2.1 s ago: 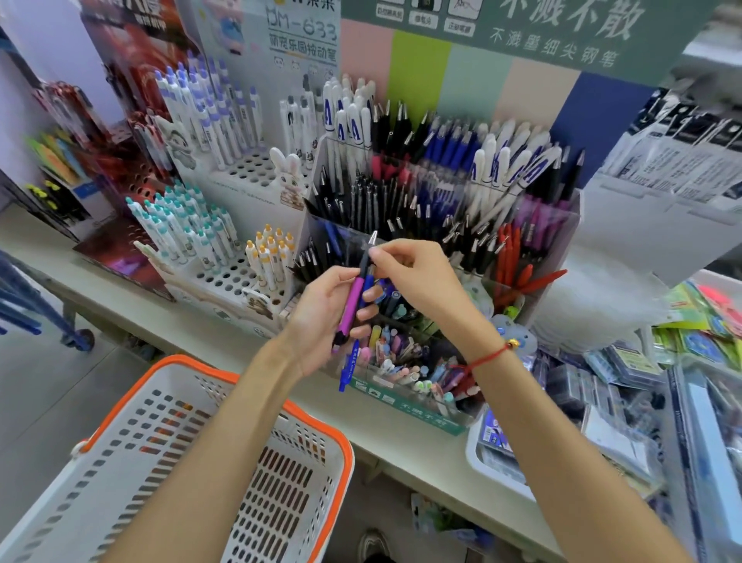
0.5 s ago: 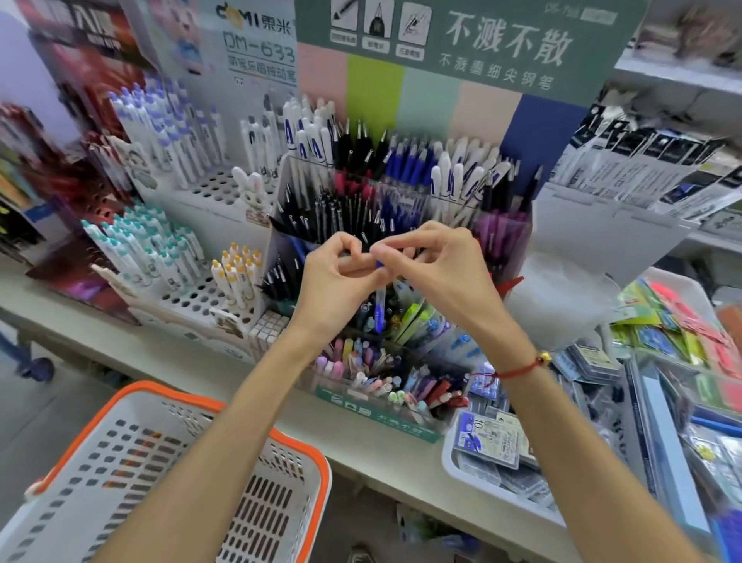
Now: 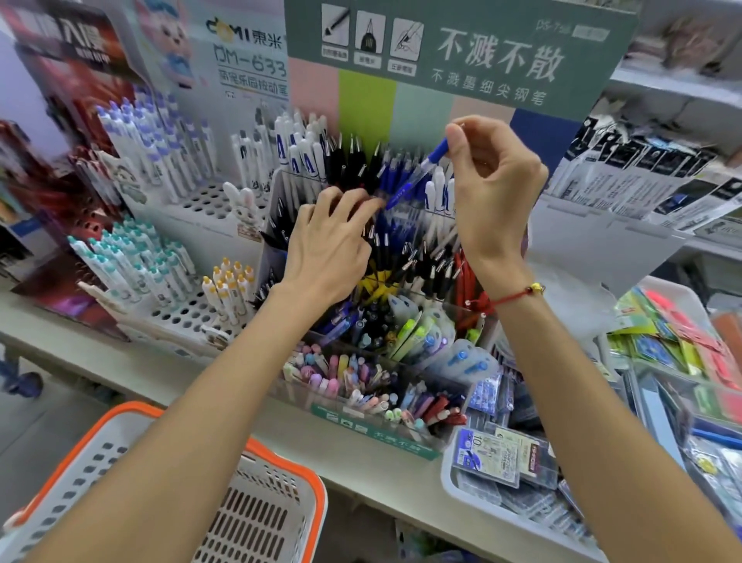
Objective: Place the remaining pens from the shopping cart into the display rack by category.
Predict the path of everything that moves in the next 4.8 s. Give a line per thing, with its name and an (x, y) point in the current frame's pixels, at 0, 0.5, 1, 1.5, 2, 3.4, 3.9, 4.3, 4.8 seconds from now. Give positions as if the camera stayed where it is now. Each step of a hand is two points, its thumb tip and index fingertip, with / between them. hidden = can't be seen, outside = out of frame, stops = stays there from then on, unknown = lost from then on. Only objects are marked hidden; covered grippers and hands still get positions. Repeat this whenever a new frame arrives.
blue pen with clear barrel: (420, 173) (407, 171) (402, 185) hidden hidden hidden hidden hidden hidden
slim black pen: hidden hidden hidden hidden (127, 536) (143, 554) outside outside (147, 543)
teal pen with black grip: hidden hidden hidden hidden outside (162, 562) outside outside (167, 546)
teal pen with black grip: hidden hidden hidden hidden hidden outside outside outside (150, 553)
left hand: (357, 236)/(370, 197) (364, 225)/(366, 179) (364, 236)/(364, 185) (223, 340)/(225, 318) outside outside outside outside outside
right hand: (456, 126)/(454, 125) (404, 120)/(417, 127) (397, 182)/(410, 168) (269, 328)/(265, 325) (174, 554)/(172, 551) (160, 561)/(153, 540) outside outside (136, 550)/outside

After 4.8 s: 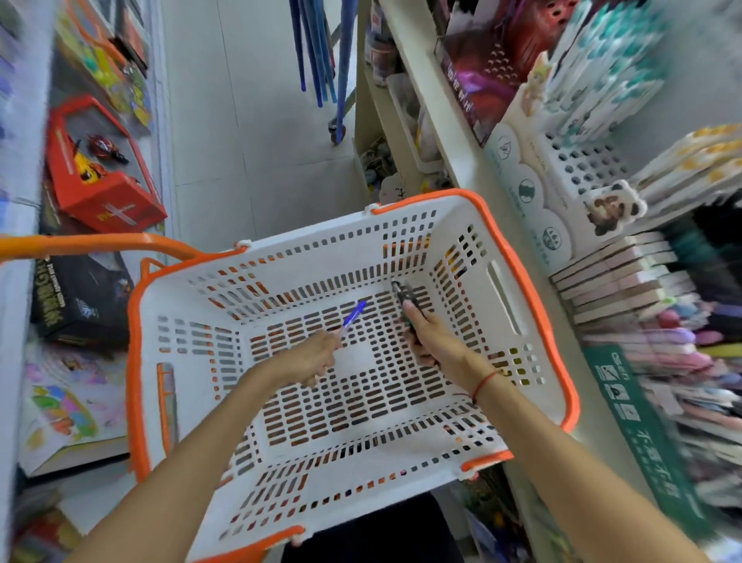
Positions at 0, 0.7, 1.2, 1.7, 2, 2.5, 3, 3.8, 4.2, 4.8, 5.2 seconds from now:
blue pen with clear barrel: (344, 326) (376, 309) (375, 318) (345, 315) (339, 284) (406, 327) (340, 302) (337, 384) (331, 337) (461, 304) (534, 242)
slim black pen: (409, 304) (434, 305) (419, 301) (430, 299) (430, 299) (441, 267) (441, 270) (403, 358) (452, 291) (528, 218) (604, 209)
teal pen with black grip: (409, 318) (419, 314) (404, 318) (413, 319) (422, 323) (429, 373) (418, 363) (369, 373) (382, 299) (478, 296) (580, 238)
teal pen with black grip: (407, 312) (420, 298) (402, 300) (425, 313) (438, 316) (442, 283) (435, 280) (406, 376) (445, 309) (537, 244) (565, 219)
left hand: (343, 338)/(345, 351) (388, 280)/(393, 288) (410, 286)/(406, 308) (395, 304)/(385, 320) (385, 255)/(373, 283) (453, 343)/(416, 349) (362, 301)/(361, 309) (361, 361)/(357, 376) (360, 295)/(370, 308) (497, 259)/(515, 285) (622, 202)/(580, 239)
right hand: (402, 302)/(398, 324) (428, 314)/(413, 331) (412, 313)/(398, 301) (428, 312)/(423, 328) (439, 310)/(437, 328) (438, 278)/(434, 295) (433, 278)/(423, 283) (392, 383)/(404, 394) (457, 280)/(408, 289) (493, 240)/(511, 265) (609, 237)/(582, 252)

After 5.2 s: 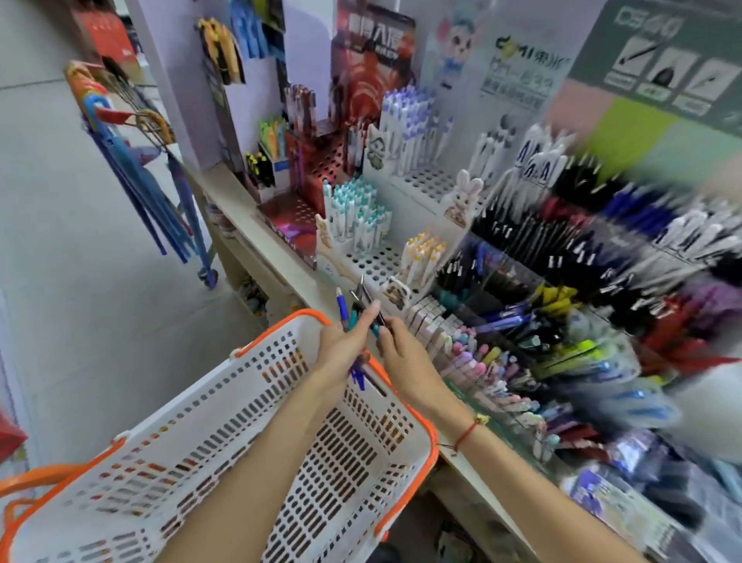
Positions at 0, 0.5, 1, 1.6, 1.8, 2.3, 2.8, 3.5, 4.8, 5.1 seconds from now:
blue pen with clear barrel: (350, 339) (415, 301) (443, 313) (430, 321) (429, 324) (422, 321) (415, 321) (432, 322) (413, 327) (407, 317)
slim black pen: (373, 308) (516, 274) (577, 269) (564, 250) (553, 233) (558, 223) (554, 242) hidden hidden hidden
teal pen with black grip: (371, 329) (445, 314) (467, 322) (454, 334) (452, 338) (445, 336) (439, 334) (458, 333) hidden hidden
teal pen with black grip: (354, 323) (416, 284) (450, 308) (434, 313) (435, 315) (428, 313) (422, 307) (440, 307) (422, 322) (494, 280)
left hand: (378, 302)/(369, 330) (435, 269)/(435, 290) (467, 281)/(470, 299) (456, 290)/(458, 307) (457, 295)/(456, 311) (450, 291)/(452, 308) (443, 290)/(443, 304) (463, 289)/(463, 306) (433, 300)/(444, 307) (420, 290)/(436, 291)
right hand: (379, 325)/(374, 337) (530, 297)/(517, 287) (573, 282)/(552, 273) (547, 242)/(565, 242) (534, 249)/(547, 256) (550, 216)/(565, 212) (534, 241)/(557, 244) (538, 240)/(566, 220) (462, 266)/(465, 272) (522, 259)/(514, 270)

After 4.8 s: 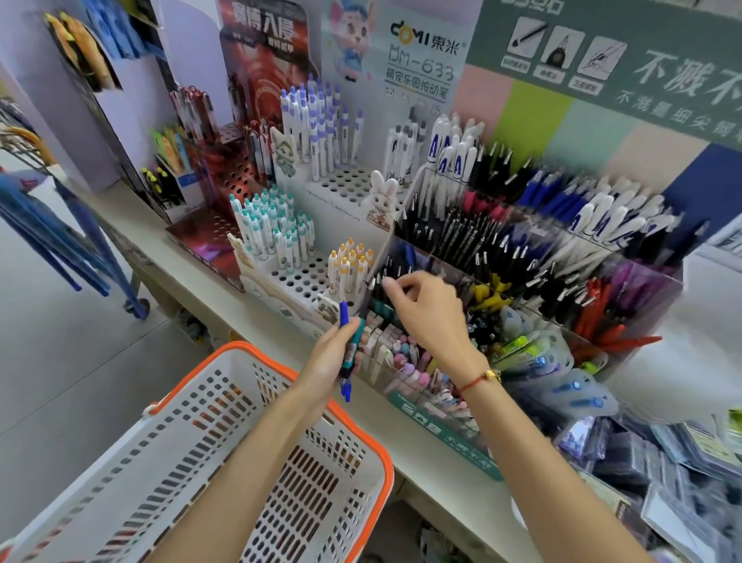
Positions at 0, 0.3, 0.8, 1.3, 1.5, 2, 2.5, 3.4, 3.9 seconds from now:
blue pen with clear barrel: (344, 351) (336, 341) (350, 335) (527, 279) (556, 268) (523, 256) (604, 197) (552, 185) (548, 187)
teal pen with black grip: (354, 342) (422, 287) (408, 291) hidden hidden hidden hidden hidden hidden
left hand: (361, 318)/(376, 322) (346, 309)/(364, 306) (349, 311)/(374, 311) (508, 291)/(526, 297) (534, 276)/(535, 265) (476, 266)/(480, 242) (500, 228)/(532, 197) (494, 229)/(505, 198) (499, 230)/(518, 171)
right hand: (386, 277)/(393, 281) (447, 261)/(441, 273) (409, 290)/(416, 281) (568, 246)/(549, 259) (611, 245)/(588, 252) (579, 254)/(572, 246) (626, 186)/(619, 181) (543, 177)/(564, 190) (573, 150)/(572, 147)

